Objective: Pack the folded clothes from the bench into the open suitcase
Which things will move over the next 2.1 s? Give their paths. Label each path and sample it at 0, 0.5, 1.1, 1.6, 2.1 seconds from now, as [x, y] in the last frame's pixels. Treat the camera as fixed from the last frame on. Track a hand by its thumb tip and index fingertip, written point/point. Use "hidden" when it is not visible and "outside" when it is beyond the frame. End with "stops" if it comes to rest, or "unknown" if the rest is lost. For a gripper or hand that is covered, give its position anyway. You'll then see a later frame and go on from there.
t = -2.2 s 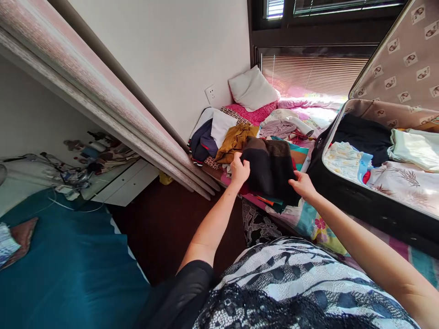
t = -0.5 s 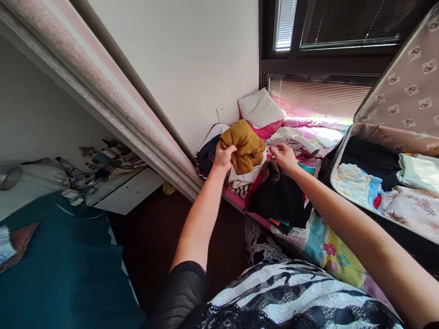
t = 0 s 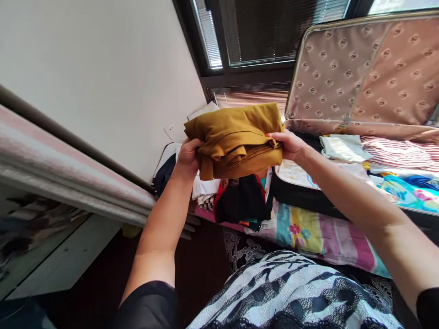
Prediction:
mustard yellow garment: [235, 142] [313, 133] [302, 163] [300, 165] [303, 169]
left hand: [207, 136]/[204, 124] [300, 140]/[295, 135] [299, 175]/[297, 171] [307, 186]/[310, 177] [304, 166]/[301, 162]
right hand: [262, 127]/[257, 131] [326, 115]/[328, 111] [295, 154]/[294, 150] [295, 159]/[294, 155] [295, 156]/[290, 141]

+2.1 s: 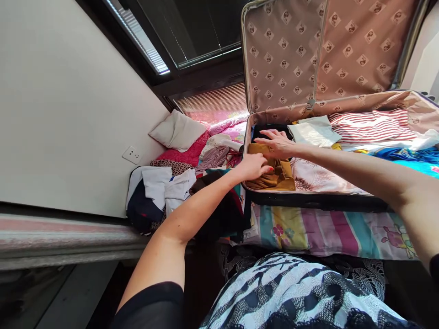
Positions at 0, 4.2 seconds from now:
mustard yellow garment: [272, 170] [249, 186]
left hand: [270, 168]/[266, 165] [175, 203]/[177, 208]
right hand: [263, 157]/[254, 141] [212, 185]/[208, 179]

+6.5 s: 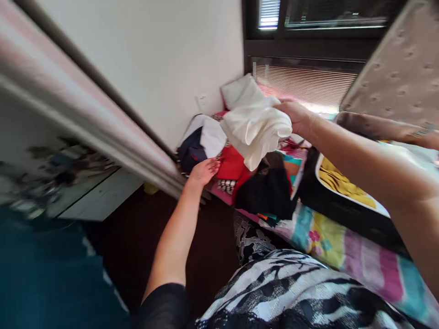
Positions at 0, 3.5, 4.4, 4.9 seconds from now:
red, brown and black sweater: [266, 190] [258, 177] [255, 149] [254, 163]
left hand: [212, 160]/[214, 159] [229, 165]/[231, 163] [205, 109]/[215, 107] unknown
right hand: [280, 109]/[270, 107] [281, 203]/[278, 188] [285, 92]/[287, 95] [268, 189]/[268, 176]

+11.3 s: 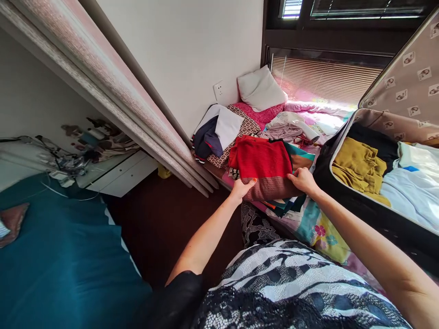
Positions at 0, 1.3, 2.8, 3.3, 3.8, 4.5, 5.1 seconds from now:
red, brown and black sweater: [264, 167] [274, 170] outside [389, 140] [392, 139] [400, 126] [378, 135]
left hand: [260, 182]/[255, 177] [245, 167]/[240, 162] unknown
right hand: [285, 175]/[292, 177] [294, 166]/[298, 155] outside [388, 140]/[384, 133] [378, 131]/[385, 129] [382, 120]/[388, 116] [345, 136]/[344, 128]

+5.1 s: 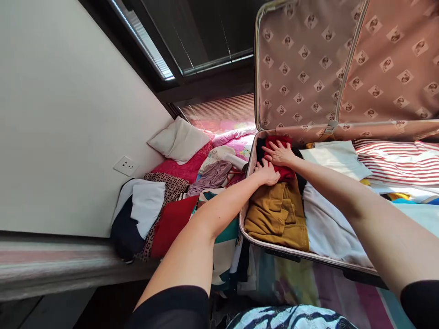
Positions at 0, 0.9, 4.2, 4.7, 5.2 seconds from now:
teal geometric patterned garment: [225, 239] [225, 239] [345, 157] [329, 163] [336, 203]
left hand: [277, 174]/[268, 164] [183, 253]/[178, 232] [328, 155]/[328, 147] [323, 180]/[327, 162] [204, 219]/[209, 212]
right hand: [264, 158]/[261, 149] [205, 251]/[199, 235] [350, 142]/[363, 134] [334, 159]/[343, 158] [322, 283]/[309, 252]

